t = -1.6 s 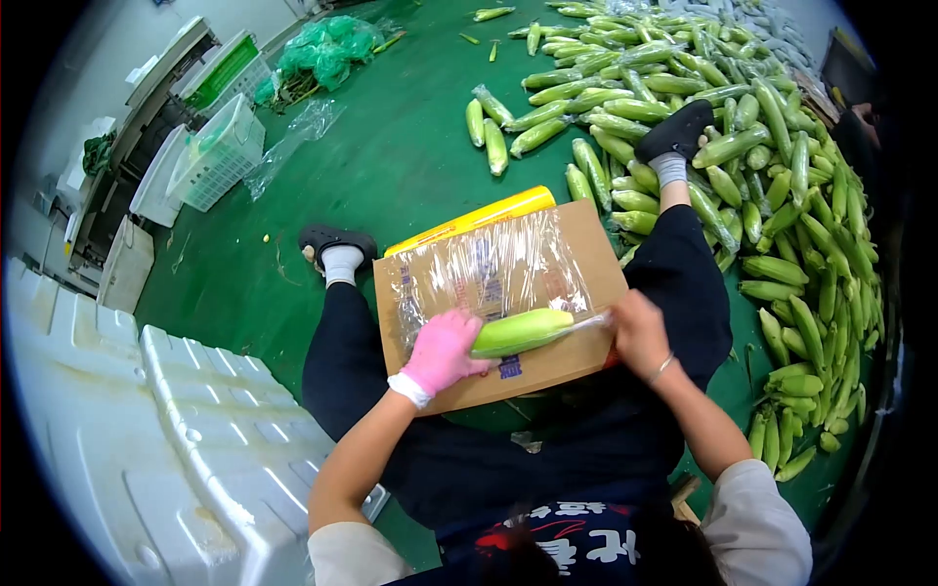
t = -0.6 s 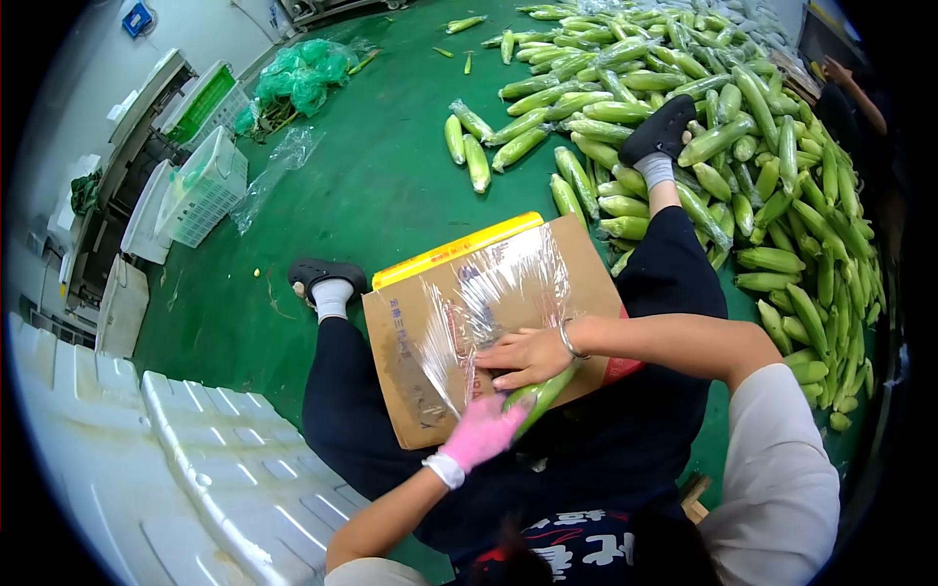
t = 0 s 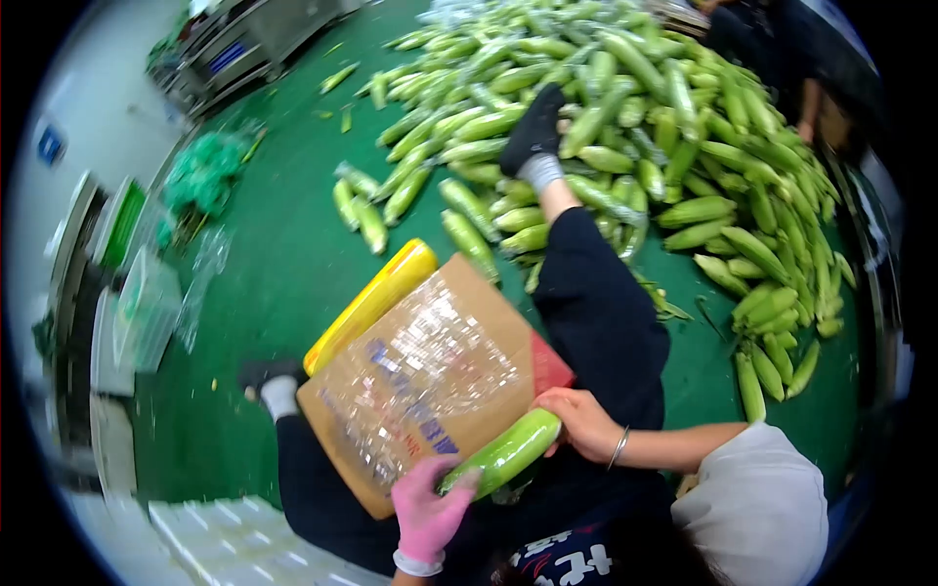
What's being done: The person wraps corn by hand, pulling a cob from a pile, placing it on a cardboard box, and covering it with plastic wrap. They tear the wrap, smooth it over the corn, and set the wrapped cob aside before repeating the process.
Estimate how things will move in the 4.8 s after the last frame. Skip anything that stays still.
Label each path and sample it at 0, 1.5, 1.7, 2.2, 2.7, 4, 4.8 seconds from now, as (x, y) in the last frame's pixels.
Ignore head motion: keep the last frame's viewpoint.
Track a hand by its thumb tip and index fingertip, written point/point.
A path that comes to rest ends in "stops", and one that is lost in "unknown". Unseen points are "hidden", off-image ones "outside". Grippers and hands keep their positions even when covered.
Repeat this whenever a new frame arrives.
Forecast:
clear plastic wrap sheet: (422, 374) (412, 365) (401, 380) (345, 409) (361, 394) (386, 373) (421, 347)
green corn cob: hidden (761, 138) (639, 153) (406, 435) (416, 411) (483, 460) (523, 373)
left hand: (468, 472)/(459, 471) (362, 442)/(353, 437) (369, 455)/(346, 457) (348, 488)/(359, 502) (423, 447)/(387, 407) (467, 467)/(486, 481) (498, 349)/(478, 332)
right hand: (537, 404)/(529, 419) (769, 135)/(765, 145) (657, 188)/(644, 154) (453, 427)/(401, 418) (479, 410)/(461, 389) (430, 431)/(405, 406) (570, 362)/(554, 391)

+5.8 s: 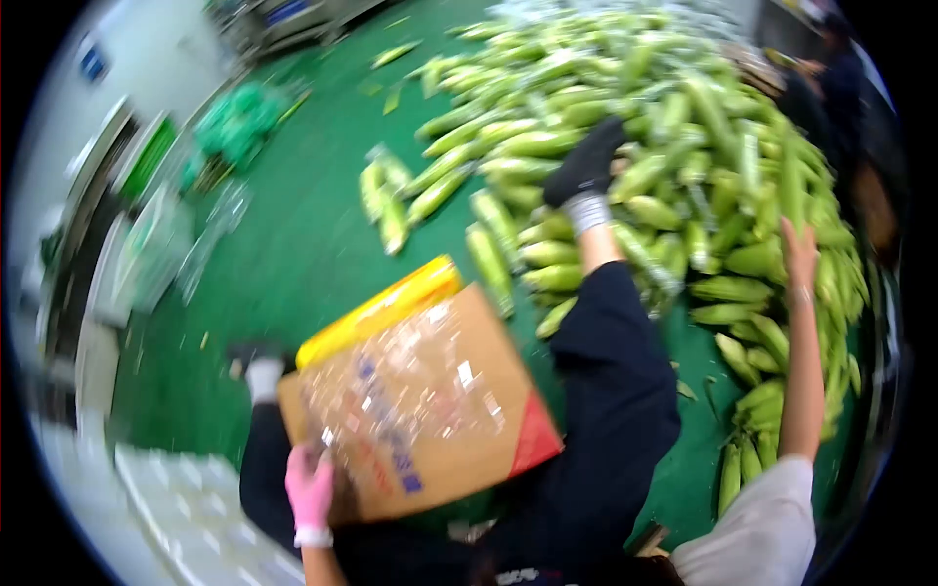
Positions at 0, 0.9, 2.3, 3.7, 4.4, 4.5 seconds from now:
clear plastic wrap sheet: (399, 384) (354, 391) (358, 401) (397, 419) (381, 397) (378, 402)
green corn cob: (793, 190) (352, 421) (391, 469) (576, 166) hidden hidden
green corn cob: hidden hidden hidden hidden (690, 332) (728, 282)
left hand: (325, 457)/(319, 451) (353, 470)/(331, 467) (398, 492)/(364, 459) (517, 340)/(513, 311) (326, 455)/(312, 449) (341, 467)/(321, 467)
right hand: (785, 226)/(793, 222) (399, 440)/(371, 409) (424, 451)/(422, 425) (566, 227)/(577, 227) (701, 349)/(705, 334) (709, 317)/(720, 303)

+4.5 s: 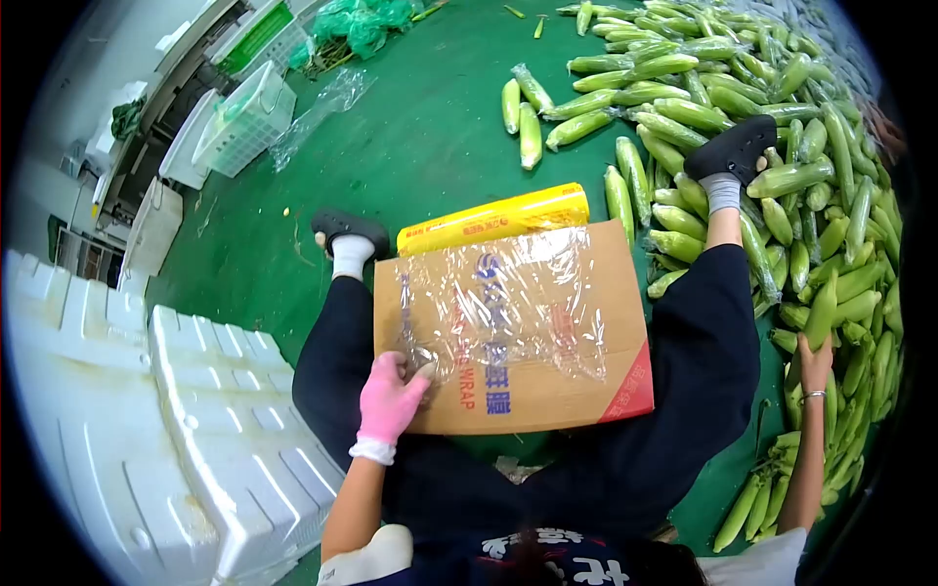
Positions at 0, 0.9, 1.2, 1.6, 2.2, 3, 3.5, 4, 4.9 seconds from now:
clear plastic wrap sheet: (501, 308) (468, 297) (492, 313) (486, 297) (512, 301) (529, 302) (529, 302) (504, 301) (467, 308)
green corn cob: (821, 312) (495, 351) (510, 376) (492, 355) (525, 428) (622, 448) (779, 85) hidden hidden
green corn cob: hidden hidden hidden hidden hidden hidden hidden (862, 261) (471, 361)
left hand: (428, 370)/(403, 364) (480, 376)/(464, 332) (479, 409)/(470, 374) (481, 382)/(452, 341) (512, 423)/(521, 444) (656, 421)/(644, 386) (672, 268)/(668, 247) (406, 333)/(402, 330) (384, 390)/(386, 410)
right hand: (797, 337)/(808, 329) (530, 383)/(542, 348) (615, 340)/(615, 342) (513, 322)/(526, 303) (488, 385)/(473, 348) (645, 442)/(607, 469) (805, 124)/(789, 133) (845, 310)/(855, 269) (505, 377)/(496, 334)

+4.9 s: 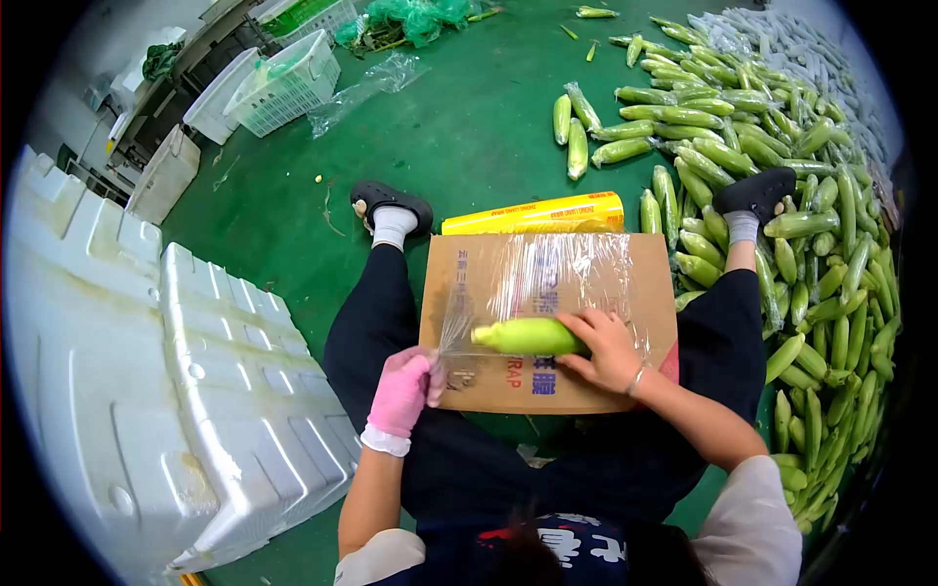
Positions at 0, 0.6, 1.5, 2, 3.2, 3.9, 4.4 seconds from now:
clear plastic wrap sheet: (535, 286) (550, 276) (579, 275) (564, 301) (563, 290) (545, 267) (549, 271)
green corn cob: (531, 337) (564, 332) (580, 358) (583, 504) hidden hidden hidden
green corn cob: (783, 357) (783, 357) (783, 357) (783, 357) (786, 354) (542, 304) (579, 325)
left hand: (444, 356)/(442, 376) (535, 363)/(526, 326) (567, 378)/(550, 353) (545, 514)/(549, 517) (498, 316)/(492, 306) (466, 352)/(457, 369) (557, 355)/(547, 304)
right hand: (561, 355)/(559, 313) (658, 331)/(656, 322) (533, 345)/(520, 333) (566, 386)/(553, 368) (763, 360)/(776, 376) (566, 335)/(556, 289) (610, 348)/(624, 314)

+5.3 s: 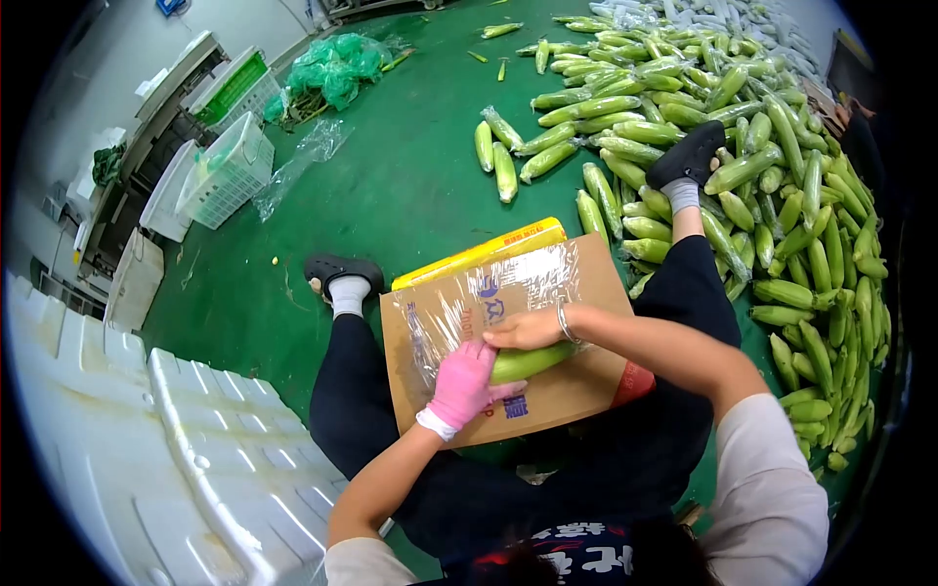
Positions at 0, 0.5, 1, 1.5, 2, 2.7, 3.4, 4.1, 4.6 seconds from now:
clear plastic wrap sheet: (495, 293) (513, 320) (527, 326) (527, 326) (527, 326) (506, 342) (499, 315) (519, 338) (523, 300)
green corn cob: (525, 360) (574, 474) (593, 513) (704, 208) hidden hidden hidden hidden hidden
green corn cob: hidden hidden hidden (881, 289) (870, 290) (521, 304) (511, 376) (538, 435) (553, 377)
left hand: (522, 385)/(496, 352) (553, 468)/(561, 500) (560, 521)/(582, 514) (682, 268)/(671, 248) (493, 349)/(484, 341) (475, 417)/(434, 416) (440, 361)/(447, 356) (525, 455)/(513, 416) (537, 396)/(513, 363)
right hand: (482, 342)/(482, 342) (528, 409)/(503, 386) (629, 475)/(625, 478) (688, 244)/(689, 259) (859, 304)/(859, 337) (567, 335)/(548, 286) (560, 387)/(522, 350) (571, 428)/(573, 397) (495, 369)/(487, 364)

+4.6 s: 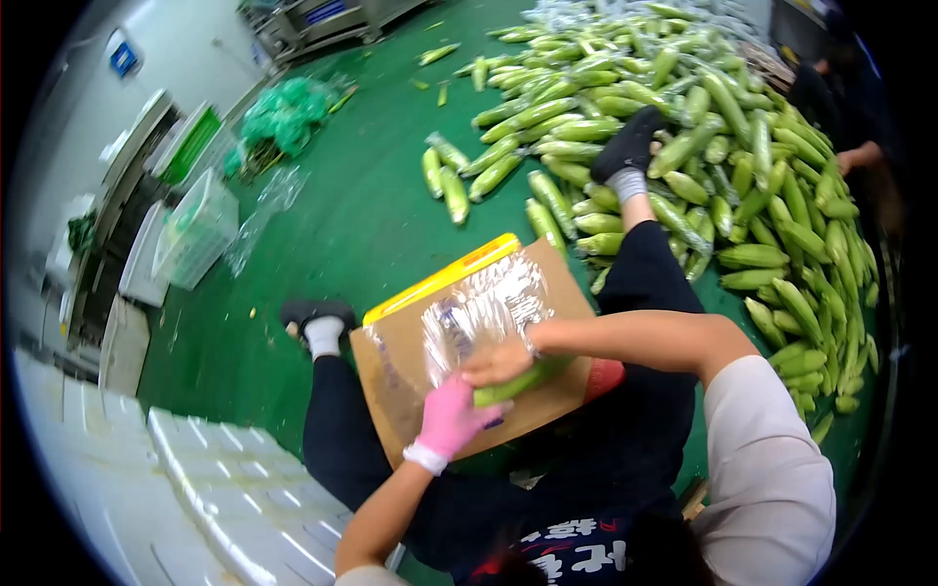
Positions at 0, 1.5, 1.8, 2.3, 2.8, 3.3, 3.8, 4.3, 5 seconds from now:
clear plastic wrap sheet: (481, 315) (574, 324) (505, 326) (474, 347) (439, 353) (448, 330) (444, 326) (465, 341) (486, 316)
green corn cob: (513, 382) (693, 102) hidden hidden hidden hidden hidden hidden hidden
green corn cob: hidden hidden hidden (643, 212) (475, 405) (492, 373) (474, 396) (543, 443) (562, 398)
left hand: (506, 403)/(477, 375) (592, 207)/(583, 198) (426, 347)/(420, 340) (448, 424)/(415, 420) (385, 444)/(396, 452) (476, 409)/(448, 383) (480, 419)/(448, 392) (530, 448)/(541, 469) (522, 352)/(523, 354)
right hand: (461, 383)/(456, 380) (647, 157)/(653, 139) (737, 193)/(766, 210) (661, 271)/(667, 239) (527, 406)/(496, 373) (575, 337)/(574, 327) (478, 373)/(477, 339) (491, 420)/(463, 398) (593, 439)/(592, 416)

